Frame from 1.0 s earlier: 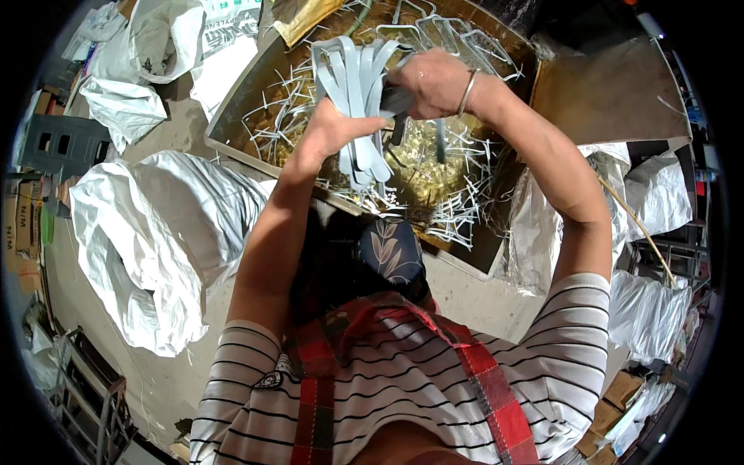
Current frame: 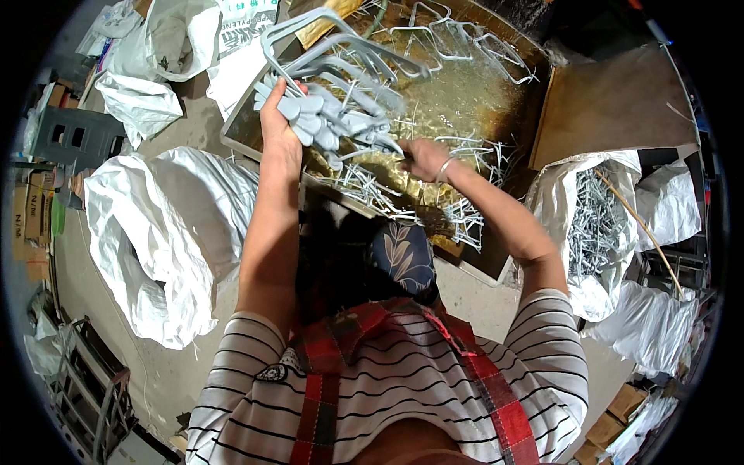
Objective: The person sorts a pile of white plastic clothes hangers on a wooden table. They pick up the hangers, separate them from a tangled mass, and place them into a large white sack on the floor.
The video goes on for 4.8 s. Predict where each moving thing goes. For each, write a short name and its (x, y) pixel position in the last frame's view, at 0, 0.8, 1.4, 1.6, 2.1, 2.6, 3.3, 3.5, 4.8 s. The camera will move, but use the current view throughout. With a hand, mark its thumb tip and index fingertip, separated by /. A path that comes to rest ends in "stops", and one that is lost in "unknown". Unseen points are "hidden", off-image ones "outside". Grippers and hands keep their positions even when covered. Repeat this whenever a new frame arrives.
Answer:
bundle of grey-white plastic hangers: (331, 95) (320, 108) (310, 100) (292, 104) (380, 93) (292, 110) (349, 126) (365, 132) (303, 191)
left hand: (282, 81)/(294, 83) (291, 88)/(298, 87) (253, 95)/(266, 87) (265, 86)/(274, 82) (393, 145)/(392, 117) (338, 93)/(338, 96) (340, 101)/(351, 96) (337, 104)/(361, 99) (216, 219)/(275, 173)
right hand: (402, 162)/(395, 148) (383, 153)/(394, 141) (370, 147)/(364, 142) (410, 158)/(389, 135) (416, 63)/(404, 64) (433, 111)/(431, 104) (419, 132)/(402, 107) (392, 115)/(383, 119) (368, 164)/(346, 136)

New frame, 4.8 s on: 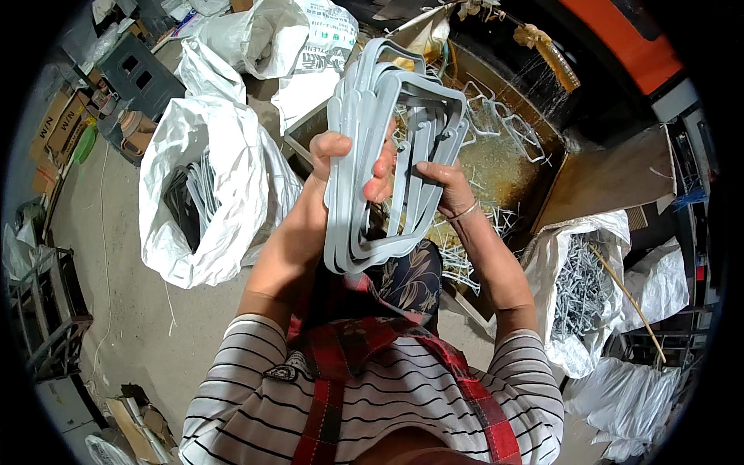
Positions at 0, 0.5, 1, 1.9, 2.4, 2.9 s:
bundle of grey-white plastic hangers: (388, 157) (273, 164) (153, 176) (194, 187) (170, 214) (186, 213)
large white woven sack: (209, 192) (209, 192) (209, 192) (184, 221) (165, 223) (198, 210)
left hand: (337, 143)/(387, 132) (181, 144)/(272, 93) (92, 208)/(98, 198) (112, 243)/(114, 214) (103, 243)/(106, 221) (101, 270)/(78, 249)
right hand: (422, 167)/(409, 148) (377, 139)/(361, 118) (186, 119)/(188, 117) (190, 189)/(204, 183) (169, 211)/(195, 199) (257, 189)/(269, 179)

